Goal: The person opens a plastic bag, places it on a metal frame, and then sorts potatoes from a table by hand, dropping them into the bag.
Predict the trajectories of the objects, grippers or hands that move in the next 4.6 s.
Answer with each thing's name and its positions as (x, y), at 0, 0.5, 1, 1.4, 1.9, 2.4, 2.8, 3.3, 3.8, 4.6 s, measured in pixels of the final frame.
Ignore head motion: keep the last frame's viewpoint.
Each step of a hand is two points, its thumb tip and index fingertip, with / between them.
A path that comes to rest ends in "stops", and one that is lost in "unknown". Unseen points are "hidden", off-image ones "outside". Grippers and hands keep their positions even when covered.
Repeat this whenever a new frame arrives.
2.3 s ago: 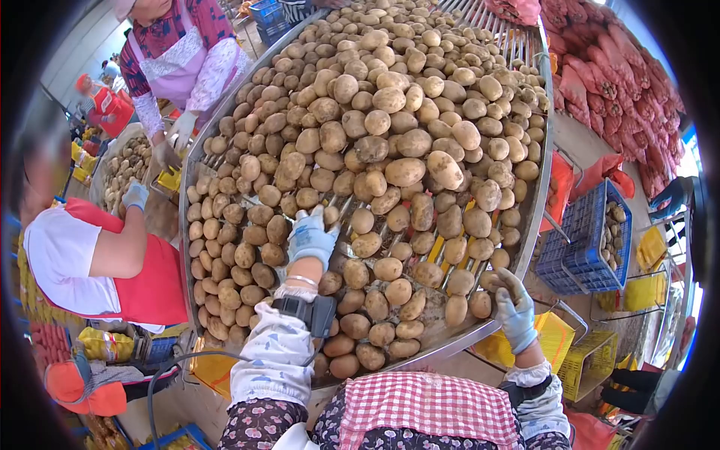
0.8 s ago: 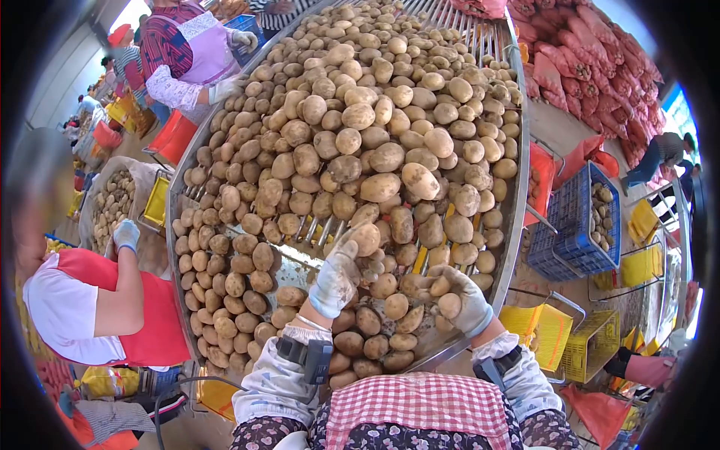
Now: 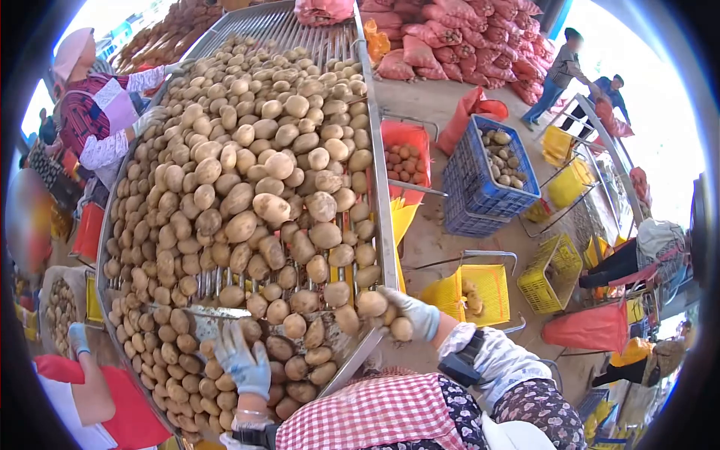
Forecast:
large oval potato: (241, 226) (241, 226) (241, 226) (241, 226) (241, 226) (241, 226) (241, 226) (241, 226) (241, 226) (223, 291)
handful of small potatoes: (396, 323) (435, 262) hidden hidden hidden hidden hidden hidden hidden hidden
left hand: (258, 345)/(235, 323) (251, 350)/(224, 333) (241, 338)/(212, 322) (233, 335)/(206, 324) (231, 333)/(206, 322) (231, 334)/(207, 322) (228, 333)/(207, 322) (259, 382)/(229, 365) (244, 384)/(213, 375) (241, 386)/(211, 378)
right hand: (386, 279)/(371, 297) (437, 234)/(426, 241) (328, 192)/(325, 174) (236, 247)/(226, 223) (216, 237)/(195, 212) (302, 294)/(289, 264) (498, 179)/(505, 178) (370, 287)/(365, 265) (272, 335)/(254, 318) (227, 301)/(217, 256)

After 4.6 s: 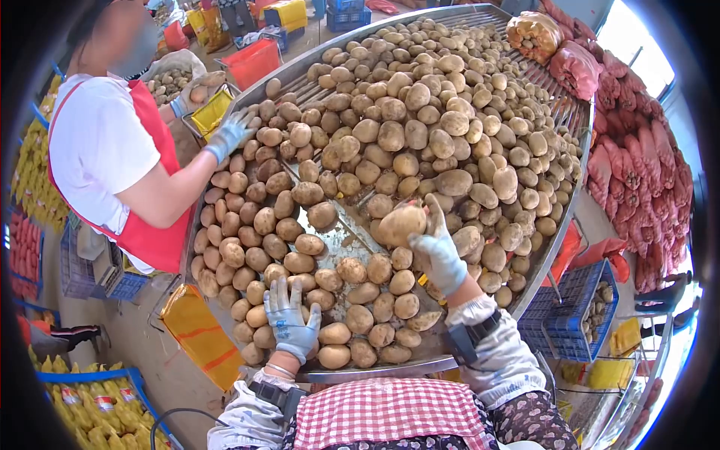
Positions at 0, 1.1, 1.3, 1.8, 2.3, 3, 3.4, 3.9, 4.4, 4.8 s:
large oval potato: (402, 225) (465, 314) (470, 312) (456, 307) (432, 315) (336, 300) (333, 316) (333, 316) (338, 310) (341, 305)
left hand: (319, 307)/(300, 277) (452, 330)/(447, 280) (456, 328)/(449, 274) (446, 324)/(438, 272) (427, 335)/(431, 290) (355, 313)/(331, 278) (345, 329)/(315, 286) (339, 330)/(316, 284) (266, 346)/(252, 314) unknown
right hand: (412, 239)/(426, 195) (457, 294)/(449, 293) (479, 285)/(461, 287) (450, 308)/(446, 287) (439, 320)/(432, 294) (431, 307)/(432, 282) (399, 331)/(398, 295) (372, 331)/(368, 293) (340, 325)/(328, 291) (342, 306)/(345, 284)

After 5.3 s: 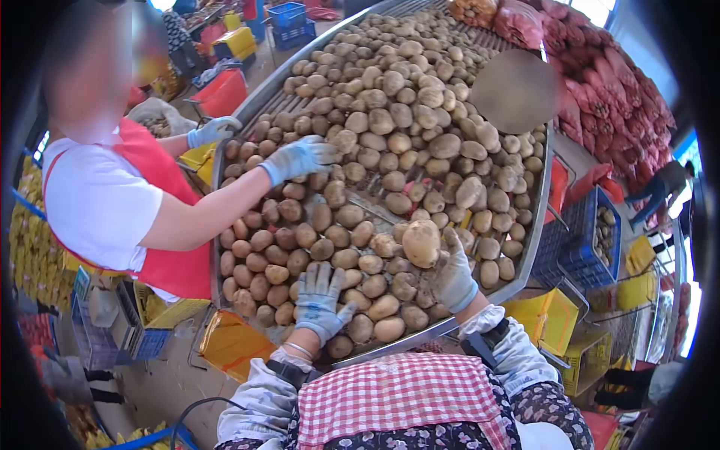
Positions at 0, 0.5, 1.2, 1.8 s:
large oval potato: (421, 243) (450, 254) (386, 279) (359, 312)
left hand: (351, 306)/(342, 270) (368, 325)/(367, 290) (330, 317)/(318, 288) (335, 333)/(320, 302)
right hand: (450, 229)/(411, 233) (476, 245)/(441, 241) (432, 282)/(438, 258) (399, 335)/(396, 324)

